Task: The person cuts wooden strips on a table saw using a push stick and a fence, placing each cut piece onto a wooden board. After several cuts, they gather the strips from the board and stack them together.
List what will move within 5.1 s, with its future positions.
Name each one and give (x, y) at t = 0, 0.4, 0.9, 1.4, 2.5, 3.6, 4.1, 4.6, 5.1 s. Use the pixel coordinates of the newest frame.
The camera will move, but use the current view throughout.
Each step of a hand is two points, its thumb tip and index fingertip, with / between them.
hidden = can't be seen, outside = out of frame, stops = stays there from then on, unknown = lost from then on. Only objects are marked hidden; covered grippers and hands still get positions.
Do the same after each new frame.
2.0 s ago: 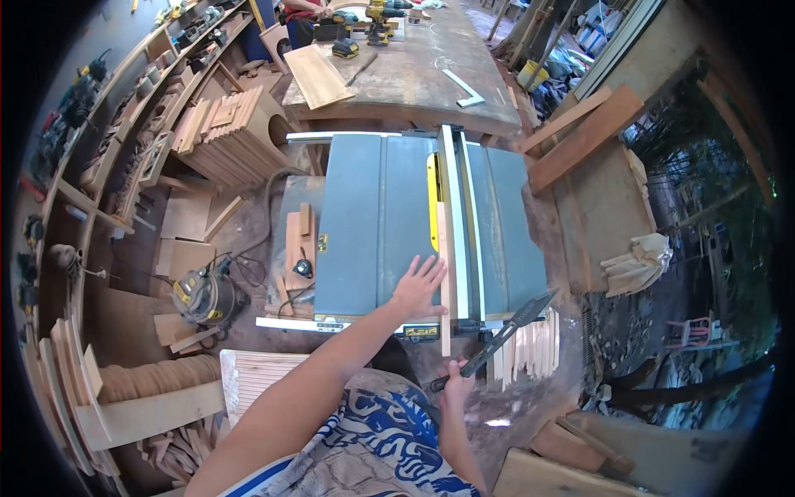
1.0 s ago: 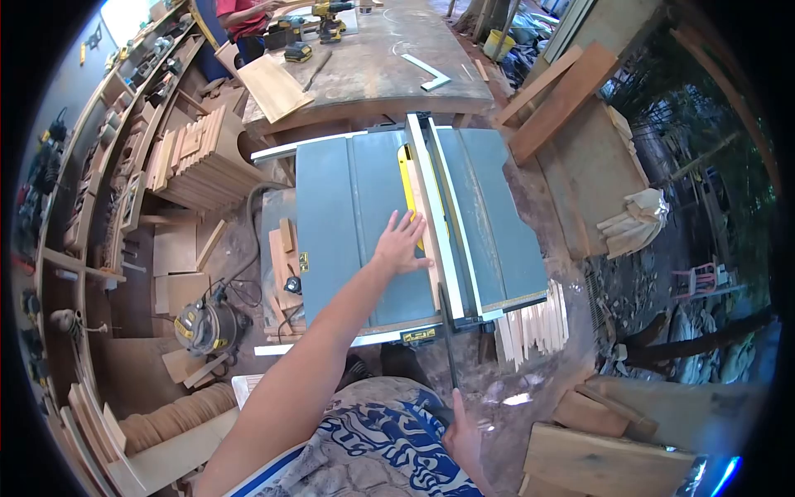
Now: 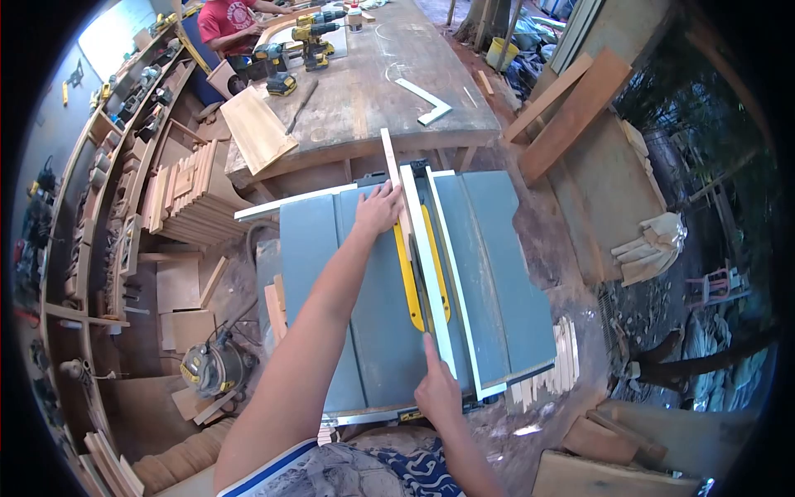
black push stick: (419, 283) (440, 250) (268, 316) (265, 496) (286, 468) (555, 371) (536, 376) (534, 370) (552, 385)
thin wooden strip: (396, 186) (374, 180) (234, 334) outside hidden hidden hidden hidden hidden
left hand: (402, 205)/(398, 181) (377, 188)/(377, 176) (244, 369)/(240, 350) outside (320, 496)/outside (520, 398)/(517, 399) (519, 388)/(514, 390) (527, 386)/(525, 389) (541, 409)/(534, 403)
right hand: (430, 376)/(431, 333) (460, 340)/(457, 291) (331, 396)/(311, 352) outside outside/(319, 494) (546, 399)/(552, 397) (536, 401)/(542, 397) (531, 396)/(537, 393) (538, 418)/(544, 412)

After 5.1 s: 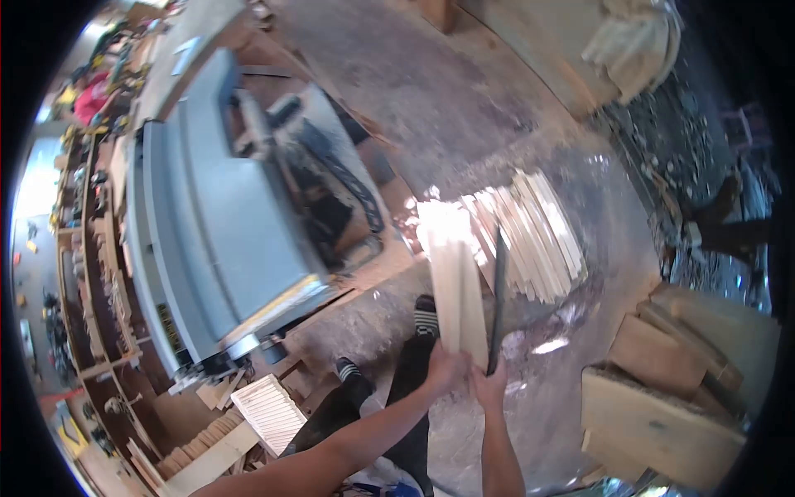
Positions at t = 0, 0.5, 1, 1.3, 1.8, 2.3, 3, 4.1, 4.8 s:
black push stick: (498, 298) (257, 223) (110, 241) (104, 367) (205, 443) (215, 459) (226, 429) (177, 442) (155, 399)
bundle of wooden strips: (457, 286) (292, 222) (206, 194) (228, 181) stops
thin wooden strip: hidden hidden hidden (102, 351) (174, 394) (182, 399) (167, 368) (116, 325) (111, 291)
left hand: (467, 350)/(460, 338) (248, 353)/(220, 309) (141, 341)/(141, 312) (138, 405)/(137, 381) (194, 432)/(185, 401) (197, 422)/(204, 407) (180, 411)/(159, 381) (156, 348)/(136, 305) (140, 300)/(133, 273)
right hand: (474, 363)/(489, 351) (280, 378)/(305, 346) (161, 328)/(161, 311) (175, 447)/(173, 442) (226, 459)/(228, 462) (226, 471)/(231, 471) (229, 432)/(232, 434) outside/(196, 491) (191, 475)/(170, 446)

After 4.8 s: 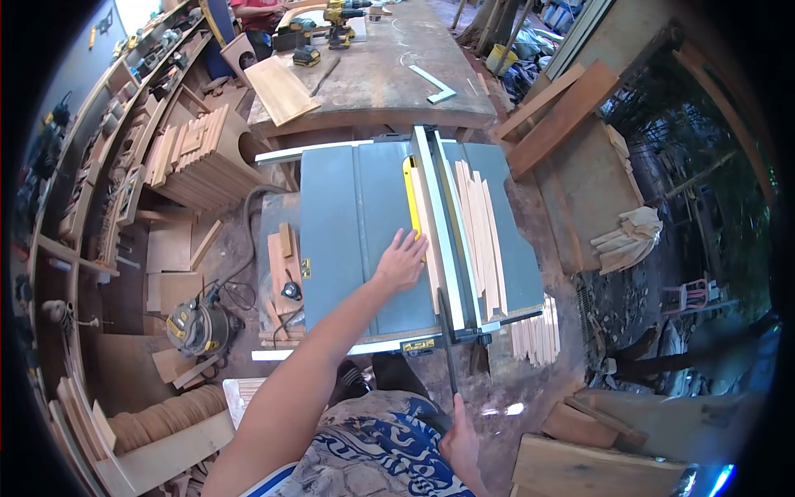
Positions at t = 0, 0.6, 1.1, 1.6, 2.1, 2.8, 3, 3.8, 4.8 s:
black push stick: (448, 348) (439, 262) (432, 194) (450, 163) (270, 207) (249, 406) (263, 395) (275, 390) (279, 395)
thin wooden strip: (429, 239) (418, 173) (412, 124) (359, 146) (231, 270) (282, 466) (285, 469) (289, 469) (295, 469)
left hand: (423, 261)/(425, 237) (414, 192)/(415, 175) (414, 151)/(410, 133) (377, 158)/(367, 149) (238, 300)/(234, 281) (292, 461)/(286, 466) (293, 464)/(287, 470) (293, 464)/(293, 472) (298, 465)/(295, 472)
right hand: (452, 425)/(460, 392) (448, 344)/(455, 303) (442, 263)/(446, 226) (470, 225)/(471, 192) (320, 279)/(311, 231) (281, 423)/(262, 412) (296, 416)/(281, 401) (308, 416)/(291, 399) (310, 418)/(294, 400)

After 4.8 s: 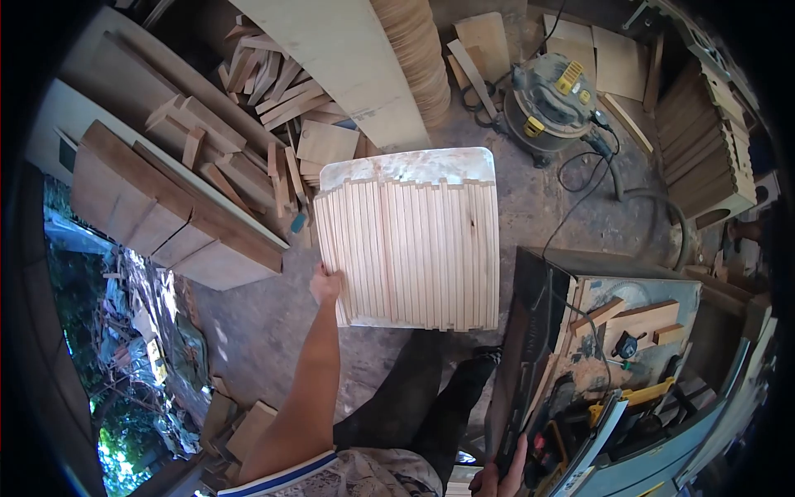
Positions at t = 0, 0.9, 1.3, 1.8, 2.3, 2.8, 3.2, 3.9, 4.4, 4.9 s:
black push stick: (524, 379) outside outside outside outside outside outside outside outside outside
left hand: (339, 268)/(323, 256) (539, 380)/(552, 360) outside outside outside outside outside outside outside outside
right hand: (490, 467)/(522, 437) outside outside outside outside outside outside outside outside outside

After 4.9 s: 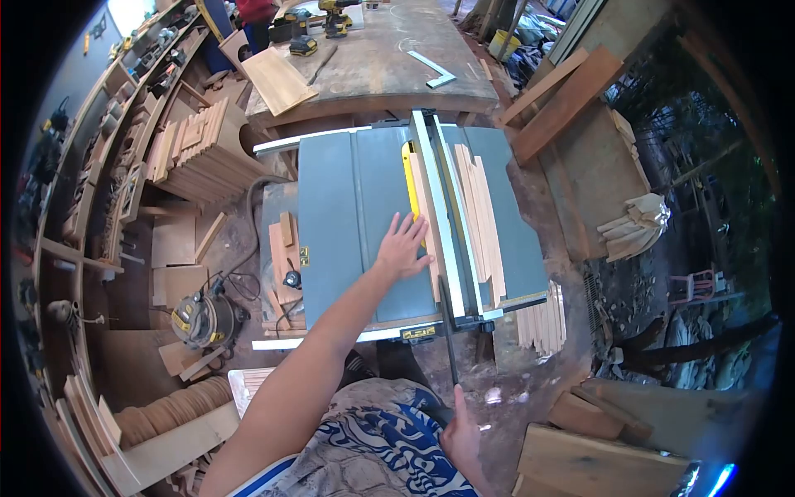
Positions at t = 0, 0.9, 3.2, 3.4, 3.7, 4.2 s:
black push stick: (448, 335) (434, 201) hidden hidden (517, 252) (530, 264)
thin wooden strip: (425, 224) (412, 130) hidden hidden hidden hidden
left hand: (432, 252)/(425, 218) (414, 148)/(410, 129) unknown
right hand: (453, 416)/(460, 384) (443, 283)/(447, 243) unknown

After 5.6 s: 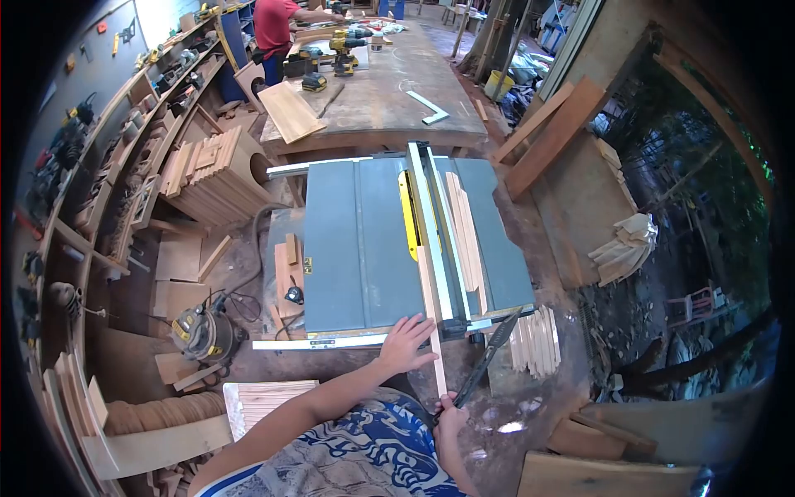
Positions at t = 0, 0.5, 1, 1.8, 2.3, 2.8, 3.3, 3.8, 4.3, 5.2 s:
black push stick: (487, 358) (494, 353) (441, 376) (437, 313) (430, 252) (423, 191) (456, 175) (349, 172) (228, 361) (257, 373)
thin wooden strip: (432, 321) (427, 285) (423, 255) (418, 218) (412, 175) (406, 141) (365, 150) (260, 192) (237, 437) (276, 475)
left hand: (434, 353)/(431, 321) (433, 320)/(427, 282) unknown
right hand: (444, 393)/(446, 391) (457, 392)/(459, 390) (453, 441)/(463, 421) (442, 386)/(449, 355) (436, 320)/(440, 287) (428, 249)/(433, 219) (460, 231)/(465, 207) (373, 234)/(375, 201) (264, 378)/(244, 360) (288, 404)/(280, 385)

